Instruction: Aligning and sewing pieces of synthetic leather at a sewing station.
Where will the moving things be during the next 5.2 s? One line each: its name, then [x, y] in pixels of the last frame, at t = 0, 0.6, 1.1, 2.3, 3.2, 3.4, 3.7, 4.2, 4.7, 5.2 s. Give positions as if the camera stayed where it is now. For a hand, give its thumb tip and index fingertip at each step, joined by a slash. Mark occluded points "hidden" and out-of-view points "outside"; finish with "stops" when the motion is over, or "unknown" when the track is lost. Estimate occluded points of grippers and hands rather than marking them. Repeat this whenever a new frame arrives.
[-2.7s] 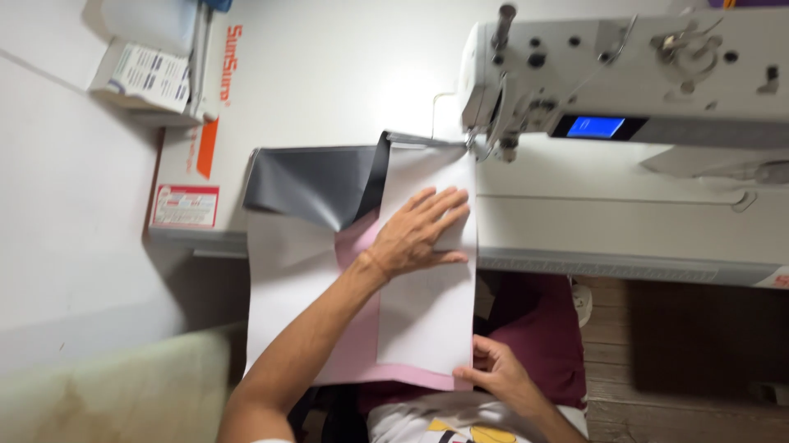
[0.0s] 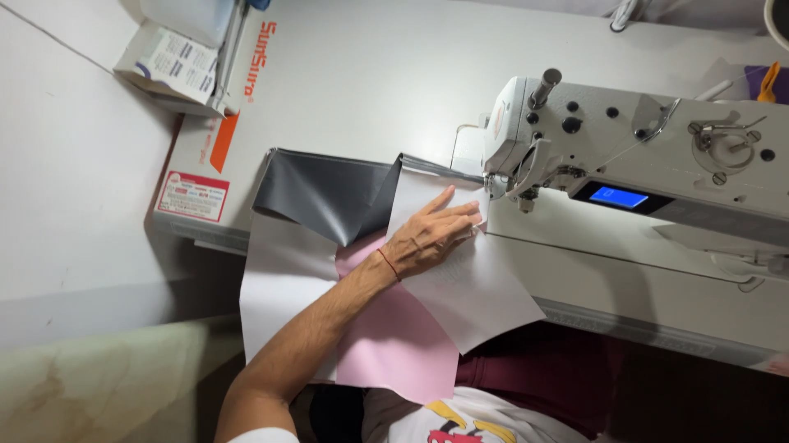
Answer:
left hand: [474, 236]/[472, 227] [462, 237]/[473, 225] [460, 240]/[466, 230] [485, 234]/[477, 205] [468, 186]/[463, 185] [462, 166]/[451, 165] [470, 174]/[462, 169] stops

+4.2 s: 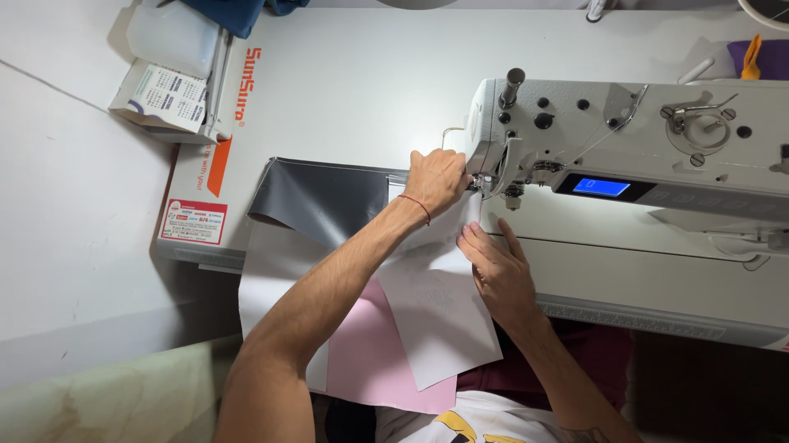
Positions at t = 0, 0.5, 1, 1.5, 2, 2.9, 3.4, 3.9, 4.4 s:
white, pink and black synthetic leather piece: [371, 277] [371, 275] [370, 275] [370, 275] [369, 272] [366, 269] [366, 271] [362, 270] [355, 266]
right hand: [469, 256]/[455, 234] [472, 256]/[457, 232] [489, 234]/[472, 199] [485, 230]/[474, 194] [483, 228]/[472, 193] [478, 228]/[469, 192] [466, 244]/[456, 221] [464, 253]/[449, 226] [456, 277]/[439, 251]

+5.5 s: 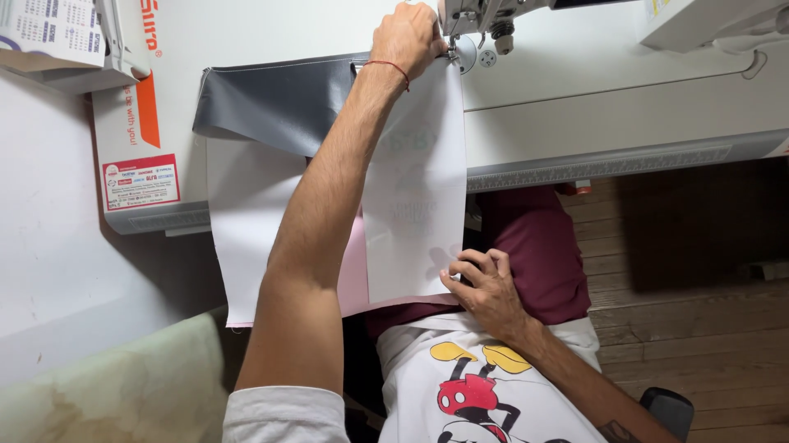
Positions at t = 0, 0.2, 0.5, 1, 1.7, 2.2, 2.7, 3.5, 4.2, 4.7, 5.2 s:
left hand: [441, 48]/[433, 48] [442, 48]/[427, 48] [439, 46]/[428, 41] [438, 39]/[424, 44] [429, 22]/[424, 38] [448, 88]/[416, 49] [382, 84]/[395, 45] [447, 119]/[447, 66] [444, 114]/[444, 62] [446, 109]/[443, 55] [446, 106]/[444, 52]

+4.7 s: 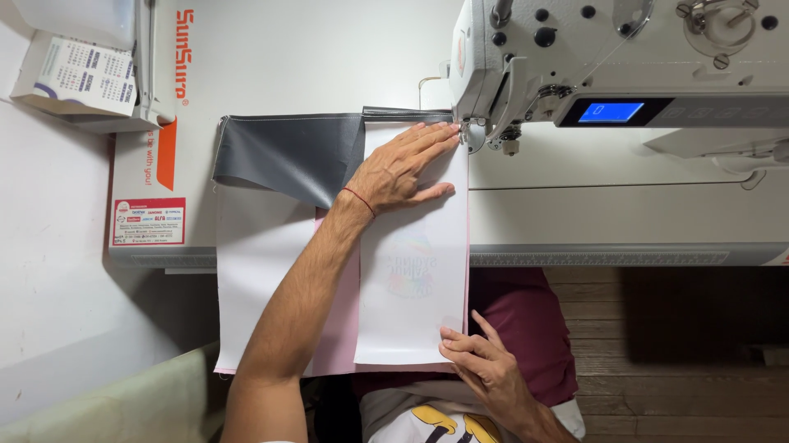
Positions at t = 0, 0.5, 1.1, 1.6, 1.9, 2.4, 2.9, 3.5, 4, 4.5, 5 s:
left hand: [455, 185]/[457, 135] [455, 183]/[459, 133] [449, 357]/[453, 352] [445, 362]/[448, 359] [445, 365]/[449, 362] [444, 370]/[444, 370] [441, 373]/[443, 371] [434, 138]/[420, 135] [456, 101]/[433, 113] [461, 106]/[453, 99] [462, 102]/[453, 95]
right hand: [447, 367]/[437, 353] [455, 360]/[444, 348] [462, 367]/[463, 351] [489, 353]/[467, 339] [493, 339]/[472, 345] [482, 346]/[470, 351] [468, 351]/[465, 364] [464, 351]/[470, 373] [464, 349]/[471, 371] stops

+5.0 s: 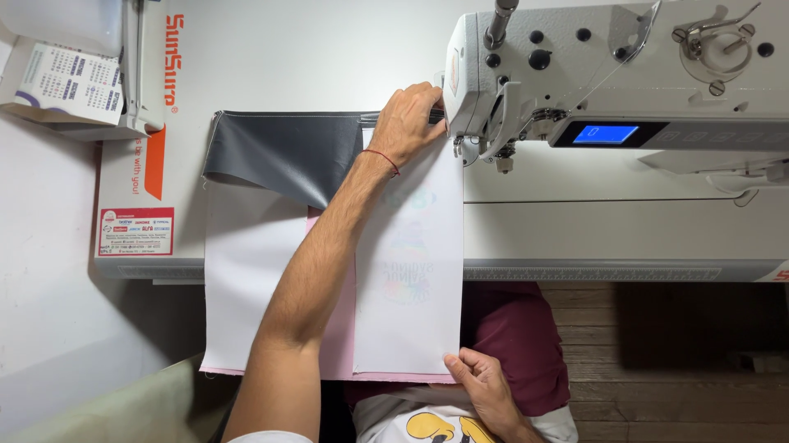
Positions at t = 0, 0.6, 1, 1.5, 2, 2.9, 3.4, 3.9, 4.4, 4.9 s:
white, pink and black synthetic leather piece: [335, 244] [334, 235] [334, 227] [333, 219] [331, 211] [330, 191] [327, 185] [335, 192] [336, 195] [330, 188]
left hand: [449, 116]/[440, 109] [453, 112]/[442, 102] [452, 103]/[440, 99] [448, 93]/[438, 91] [453, 92]/[440, 88] [451, 72]/[436, 70] [446, 62]/[435, 63] [414, 49]/[421, 50] [424, 76]/[414, 69] [430, 65]/[426, 64]
right hand: [449, 360]/[458, 381] [448, 357]/[458, 377] [448, 348]/[454, 368] [447, 339]/[451, 358] [447, 331]/[440, 343] [449, 314]/[453, 336] [446, 305]/[446, 323] [455, 306]/[447, 311] [452, 303]/[445, 311] [445, 307]/[446, 306]

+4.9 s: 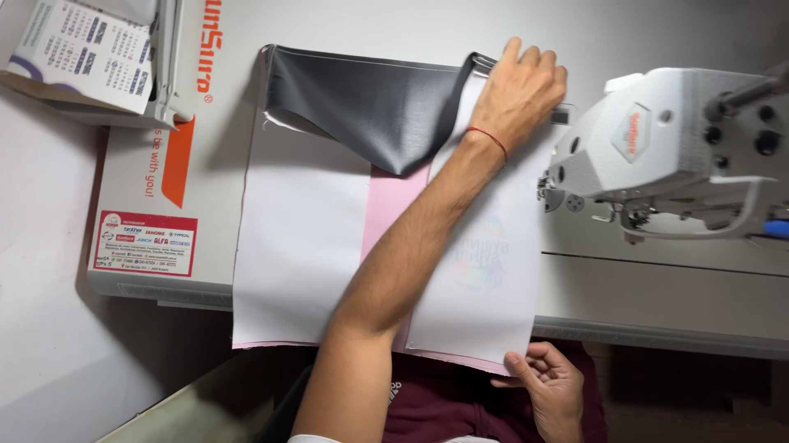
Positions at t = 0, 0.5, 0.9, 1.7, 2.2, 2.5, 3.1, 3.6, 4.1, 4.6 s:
white, pink and black synthetic leather piece: [394, 207] [409, 210] [406, 219] [413, 219] [421, 218] [418, 216] [418, 211] [416, 202] [418, 193] [421, 180]
left hand: [535, 80]/[532, 77] [541, 153]/[530, 162] [501, 369]/[520, 320] [497, 363]/[498, 363] [503, 363]/[504, 365] [508, 365]/[502, 364] [546, 198]/[565, 149] [538, 196]/[553, 135] [538, 194]/[559, 121] [541, 175]/[568, 103]
right hand: [513, 358]/[512, 355] [534, 360]/[515, 354] [518, 369]/[514, 351] [520, 368]/[524, 336] [532, 364]/[550, 336] [574, 327]/[582, 301] [536, 293]/[543, 260] [536, 286]/[542, 250] [537, 273]/[544, 238] [533, 267]/[553, 227]

